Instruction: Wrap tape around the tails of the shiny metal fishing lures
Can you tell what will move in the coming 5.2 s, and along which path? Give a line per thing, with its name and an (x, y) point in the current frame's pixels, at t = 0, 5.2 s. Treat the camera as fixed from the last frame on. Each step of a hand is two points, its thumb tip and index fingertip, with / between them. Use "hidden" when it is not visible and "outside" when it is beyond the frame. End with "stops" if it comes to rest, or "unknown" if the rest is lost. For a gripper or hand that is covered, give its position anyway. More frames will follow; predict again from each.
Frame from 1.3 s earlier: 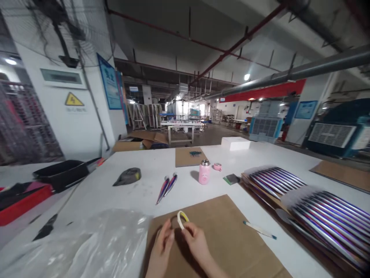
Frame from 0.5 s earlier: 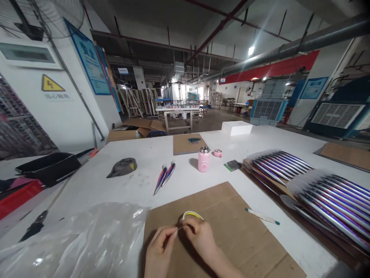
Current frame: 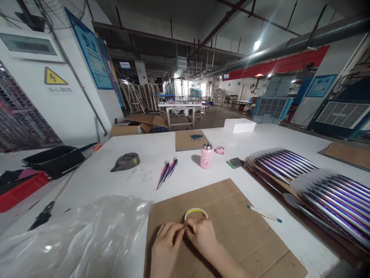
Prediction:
roll of cream masking tape: (196, 217) (209, 191)
right hand: (190, 227)/(186, 230) (282, 256)/(263, 236)

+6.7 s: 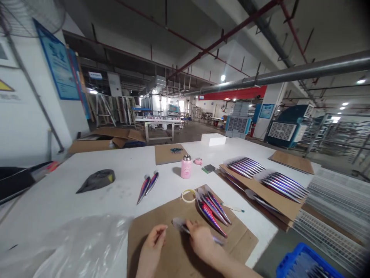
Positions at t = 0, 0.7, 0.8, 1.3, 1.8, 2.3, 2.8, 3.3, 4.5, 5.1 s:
shiny purple-pink fishing lure: (198, 232) (188, 272) (187, 269) (187, 266) (187, 268) (189, 269) stops
left hand: (167, 231)/(167, 229) (173, 246)/(177, 230) (173, 245)/(176, 230) (174, 239)/(174, 229) (175, 241)/(178, 232) (176, 238)/(176, 242) (174, 239)/(177, 237) (176, 238)/(177, 243) stops
right hand: (194, 234)/(187, 226) (182, 247)/(177, 248) (183, 242)/(177, 245) (183, 238)/(177, 243) (183, 239)/(178, 244) (183, 239)/(178, 243) (184, 239)/(178, 242) (184, 237)/(179, 241) (184, 237)/(180, 241) (182, 236)/(177, 235)

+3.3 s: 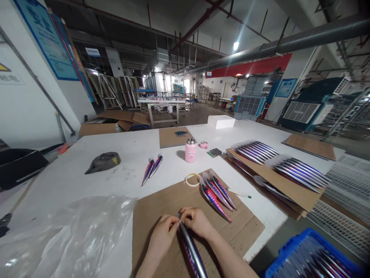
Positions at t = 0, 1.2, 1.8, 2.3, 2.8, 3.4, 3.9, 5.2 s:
roll of cream masking tape: (193, 180) (193, 180) (193, 180) (193, 180) (193, 180) (183, 184) (179, 219) (211, 202)
shiny purple-pink fishing lure: (191, 249) (191, 251) (191, 252) (179, 246) (138, 215) (144, 231) stops
left hand: (178, 222)/(180, 226) (178, 222)/(179, 227) (176, 222)/(178, 227) (164, 218)/(167, 211) (158, 219)/(161, 212) (169, 219)/(172, 211) (177, 223)/(179, 225) (175, 220)/(177, 223)
right hand: (186, 222)/(180, 225) (186, 221)/(182, 225) (184, 221)/(179, 219) (185, 272)/(177, 234) (166, 226)/(159, 217) (184, 191)/(182, 193) (180, 227)/(175, 223) (210, 208)/(206, 206)

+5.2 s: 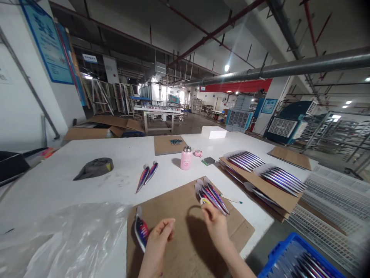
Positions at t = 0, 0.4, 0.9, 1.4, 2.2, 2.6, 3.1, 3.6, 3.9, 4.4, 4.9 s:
roll of cream masking tape: (206, 205) (223, 206) stops
shiny purple-pink fishing lure: (206, 198) (206, 200) (195, 218) (195, 258) (197, 260) (200, 260) stops
left hand: (173, 222)/(174, 226) (175, 222)/(176, 225) (176, 225)/(178, 222) (179, 239)/(185, 227) (180, 236)/(183, 222) (181, 229)/(183, 232) (182, 234)/(184, 230) (181, 232)/(183, 237) (180, 233)/(183, 232) (181, 233)/(184, 236) (182, 232)/(184, 236)
right hand: (206, 211)/(202, 210) (214, 214)/(209, 203) (208, 235)/(197, 216) outside/(194, 255) (191, 233)/(184, 236) (191, 231)/(185, 236) (191, 232)/(185, 235) (190, 232)/(186, 236) (191, 232)/(185, 235) (191, 232)/(185, 234) (190, 232)/(188, 234)

